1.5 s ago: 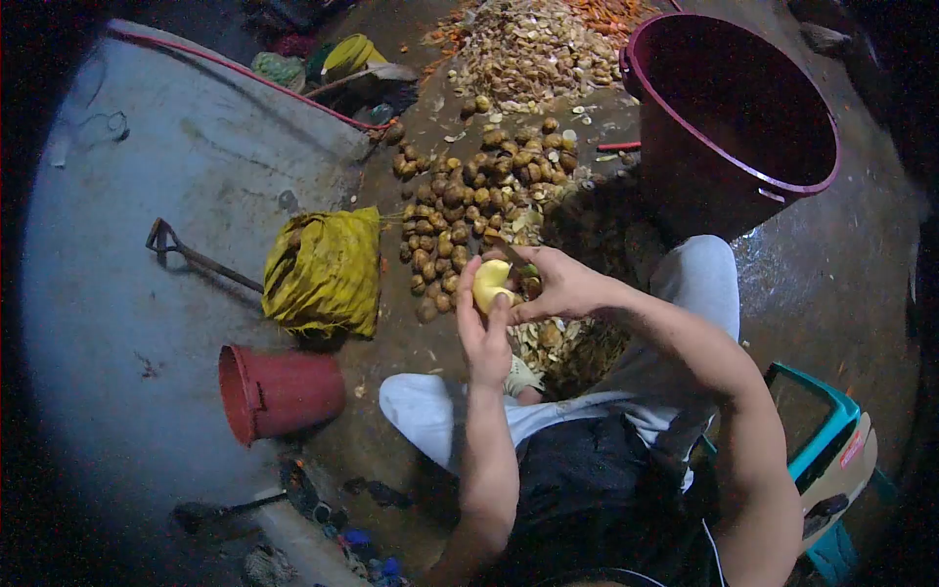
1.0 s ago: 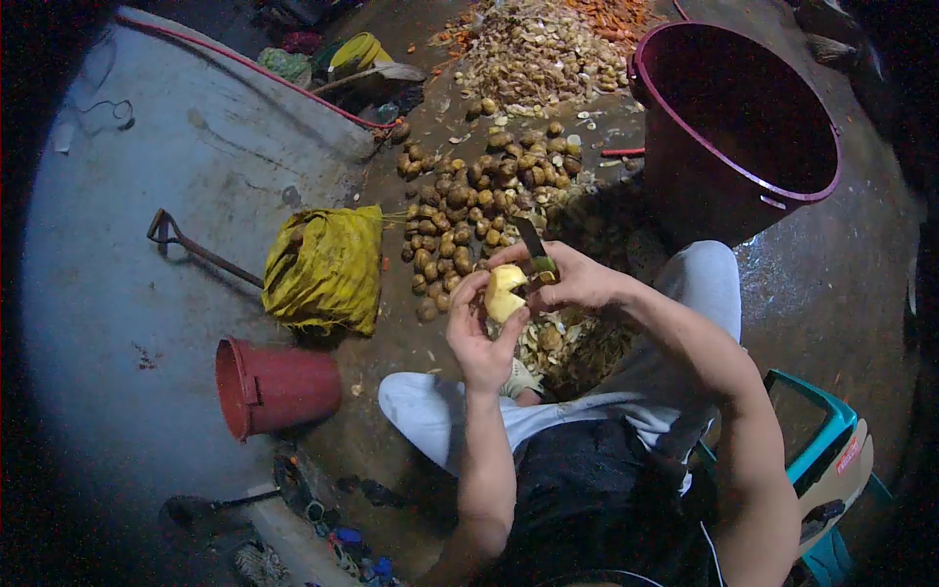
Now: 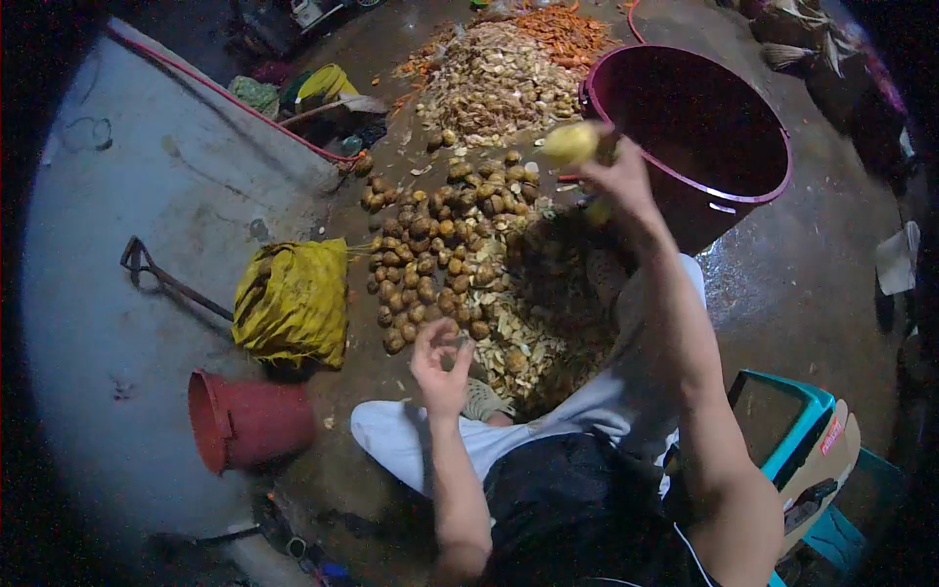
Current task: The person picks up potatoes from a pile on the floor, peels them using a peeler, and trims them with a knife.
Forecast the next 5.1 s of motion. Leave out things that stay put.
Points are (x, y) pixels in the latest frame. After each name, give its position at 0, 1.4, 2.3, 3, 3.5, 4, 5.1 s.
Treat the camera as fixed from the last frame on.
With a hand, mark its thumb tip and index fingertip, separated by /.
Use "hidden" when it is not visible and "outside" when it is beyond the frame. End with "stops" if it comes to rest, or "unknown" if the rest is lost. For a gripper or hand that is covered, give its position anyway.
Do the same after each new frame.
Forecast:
large potato: hidden (370, 307) (379, 334) (386, 340) (364, 278) (361, 263) (437, 298)
knife with yellow-green handle: (605, 173) hidden hidden hidden (494, 283) (469, 261) (474, 263)
left hand: (467, 344)/(442, 321) (384, 308)/(383, 307) (394, 323)/(382, 325) (387, 330)/(378, 340) (346, 291)/(358, 271) (363, 285)/(364, 245) (436, 312)/(429, 277)
right hand: (573, 169)/(578, 139) (524, 309)/(519, 284) (528, 303)/(522, 293) (547, 307)/(549, 307) (503, 292)/(503, 282) (491, 263)/(473, 250) (485, 273)/(480, 266)

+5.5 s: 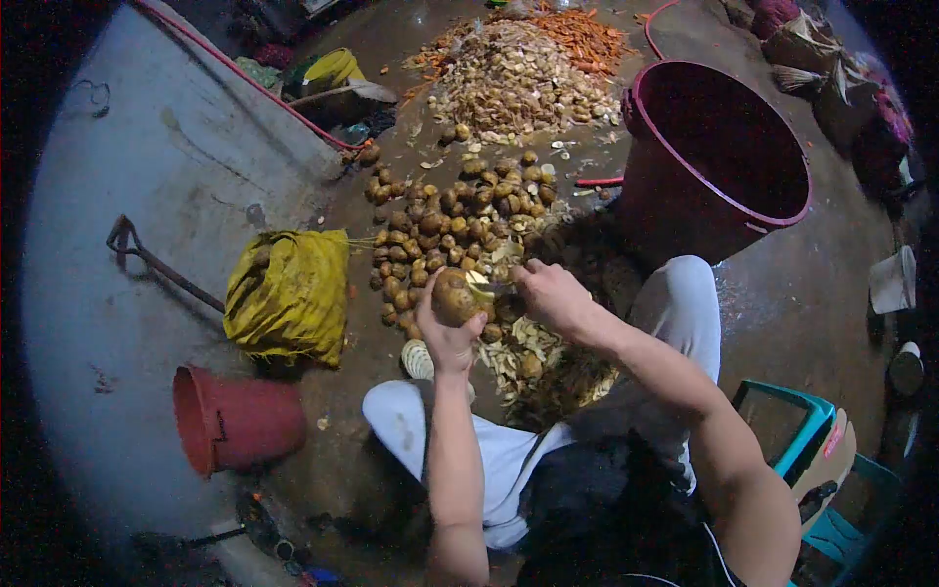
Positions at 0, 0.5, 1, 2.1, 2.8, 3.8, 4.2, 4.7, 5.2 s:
large potato: (461, 296) (475, 298) (471, 298) (464, 306) (481, 314) (460, 310) (444, 307) (450, 304) (449, 293)
knife with yellow-green handle: (502, 289) (499, 301) (493, 305) (555, 221) (544, 215) (546, 222) (574, 268) (586, 296) (582, 283)
left hand: (476, 314)/(446, 271) (501, 318)/(465, 274) (492, 318)/(455, 272) (474, 321)/(454, 279) (480, 332)/(467, 280) (410, 339)/(454, 285) (407, 340)/(444, 282) (415, 331)/(447, 288) (449, 317)/(442, 280)
right hand: (531, 291)/(525, 278) (525, 298)/(521, 284) (520, 308)/(516, 292) (529, 266)/(530, 236) (523, 261)/(531, 222) (542, 237)/(541, 207) (553, 294)/(552, 288) (561, 326)/(552, 319) (548, 306)/(538, 301)

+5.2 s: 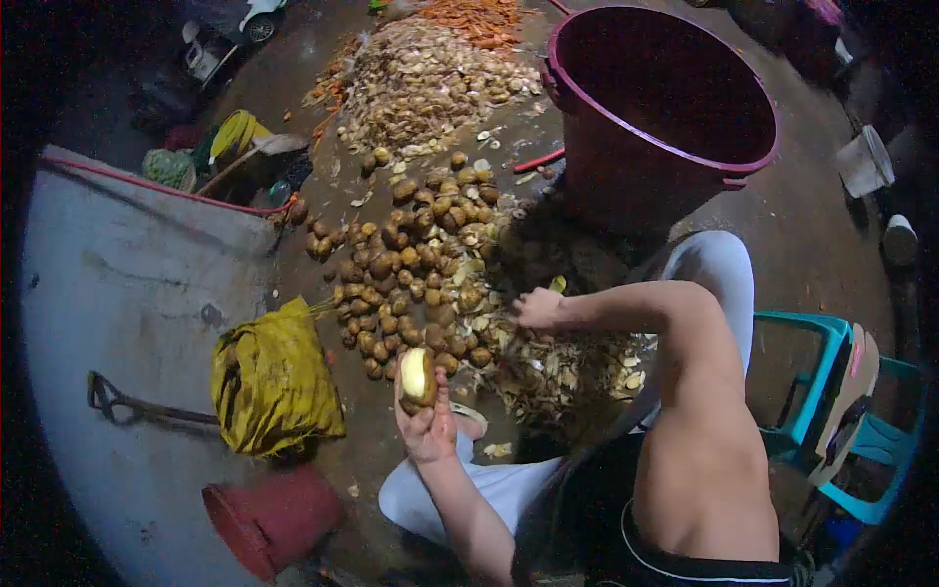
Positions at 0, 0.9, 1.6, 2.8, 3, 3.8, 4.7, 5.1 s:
large potato: (418, 379) (391, 356) (380, 368) (399, 407) (403, 407) (408, 407) (419, 408) (421, 407)
knife with yellow-green handle: (556, 288) hidden (454, 340) (535, 328) (526, 334) (600, 322) stops
left hand: (427, 412)/(406, 361) (397, 375)/(391, 343) (385, 388)/(389, 341) (404, 436)/(399, 396) (406, 437)/(404, 396) (405, 435)/(402, 407) (424, 430)/(404, 400) (427, 430)/(404, 400)
right hand: (528, 324)/(516, 321) (451, 292)/(428, 285) (427, 372)/(424, 370) (562, 355)/(541, 324) (558, 360)/(540, 333) (574, 345)/(564, 329) (570, 341)/(555, 327) (566, 349)/(559, 331)

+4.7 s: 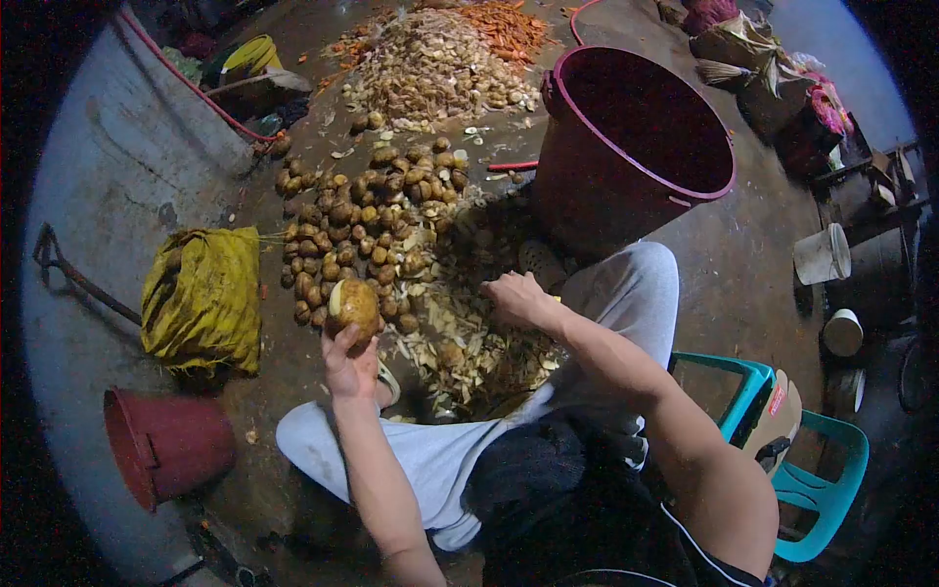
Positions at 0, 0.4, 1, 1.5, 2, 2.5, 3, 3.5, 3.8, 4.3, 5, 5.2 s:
large potato: (352, 308) (354, 308) (358, 308) (364, 304) (414, 307) (421, 315) (411, 301) (410, 306) (410, 301) (403, 317) (392, 307) (392, 302)
knife with yellow-green handle: (528, 296) (527, 297) hidden hidden (489, 243) (500, 199) (478, 221) (490, 197) (477, 222) (504, 188) (488, 210) (430, 281)
green Y-shaped peeler: hidden hidden hidden hidden (456, 282) (458, 250) (436, 278) (447, 250) (433, 283) (456, 243) (443, 266) (443, 265)
left hand: (352, 328)/(340, 301) (355, 328)/(339, 301) (362, 326)/(347, 300) (369, 326)/(356, 294) (434, 334)/(409, 286) (427, 355)/(421, 291) (421, 334)/(405, 280) (411, 336)/(399, 285) (416, 337)/(394, 283) (400, 356)/(397, 288) (389, 341)/(387, 279) (415, 330)/(379, 274)
right hand: (501, 305)/(491, 290) (496, 312)/(494, 295) (495, 308)/(490, 296) (497, 297)/(480, 282) (458, 279)/(462, 249) (466, 241)/(474, 215) (447, 265)/(449, 231) (454, 243)/(464, 214) (445, 267)/(449, 228) (464, 233)/(473, 201) (461, 250)/(463, 217) (468, 282)/(445, 261)

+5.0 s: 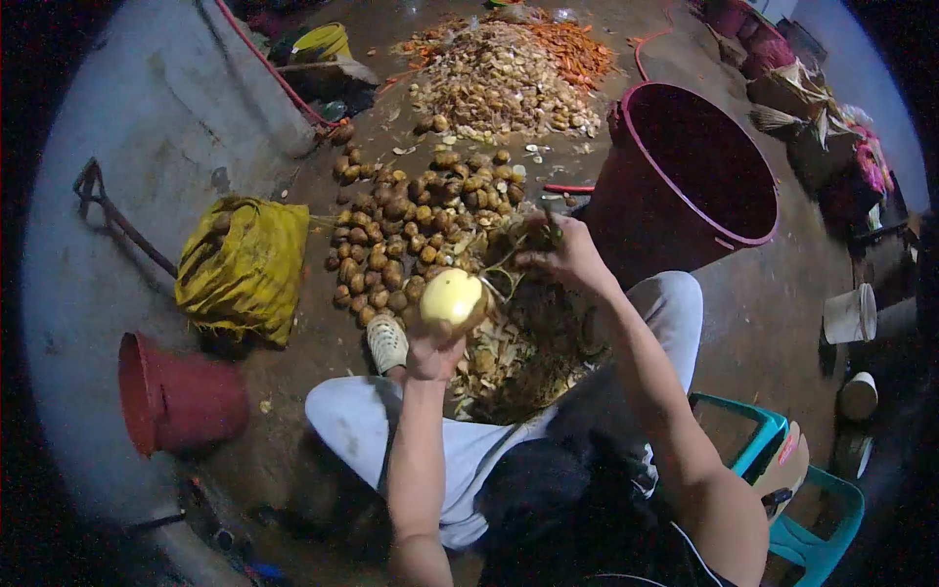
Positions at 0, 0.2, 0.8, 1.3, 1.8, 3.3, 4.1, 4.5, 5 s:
knife with yellow-green handle: (552, 226) (487, 284) (530, 248) (554, 217) (549, 216) (543, 241) (537, 242) (549, 224) (543, 227)
green Y-shaped peeler: (502, 271) (502, 271) (503, 268) (504, 265) (503, 260) (493, 266) (481, 291) (494, 270) (491, 271)
left hand: (447, 331)/(450, 274) (473, 325)/(443, 269) (460, 330)/(442, 269) (449, 327)/(454, 272) (440, 323)/(446, 277) (420, 325)/(454, 288) (442, 318)/(445, 285) (425, 335)/(438, 272) (421, 323)/(441, 277)
right hand: (522, 259)/(528, 229) (523, 291)/(505, 268) (518, 284)/(520, 248) (514, 263)/(525, 213) (508, 261)/(517, 224) (511, 264)/(517, 230) (494, 284)/(504, 247) (505, 262)/(516, 237) (503, 264)/(511, 233)

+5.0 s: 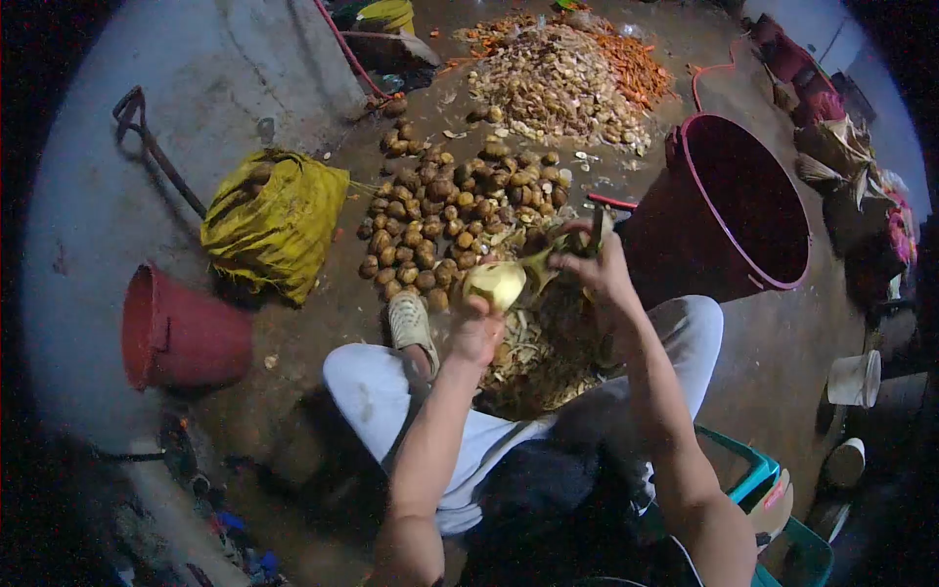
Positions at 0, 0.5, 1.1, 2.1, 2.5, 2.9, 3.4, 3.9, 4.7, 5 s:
large potato: (494, 286) (500, 284) (512, 301) (497, 292) (498, 288) (504, 306) (503, 304) (499, 303) (478, 285) (509, 303)
knife with yellow-green handle: (597, 232) (603, 226) (624, 221) (612, 222) (619, 219) (588, 244) (595, 236) (605, 231) (604, 232) (596, 236)
green Y-shaped peeler: (540, 266) (544, 261) (565, 249) (551, 256) (555, 253) (532, 284) (541, 279) (544, 260) (546, 256) (543, 267)
left hand: (468, 303)/(490, 262) (454, 291)/(491, 263) (506, 332)/(518, 276) (449, 310)/(495, 267) (443, 283)/(497, 260) (489, 282)/(495, 278) (494, 282)/(501, 277) (480, 284)/(499, 282) (460, 265)/(483, 263) (497, 280)/(504, 274)
right hand: (553, 261)/(566, 232) (554, 258)/(566, 232) (579, 250)/(592, 222) (564, 254)/(579, 229) (571, 244)/(582, 219) (552, 272)/(563, 232) (554, 270)/(565, 236) (563, 259)/(570, 227) stops

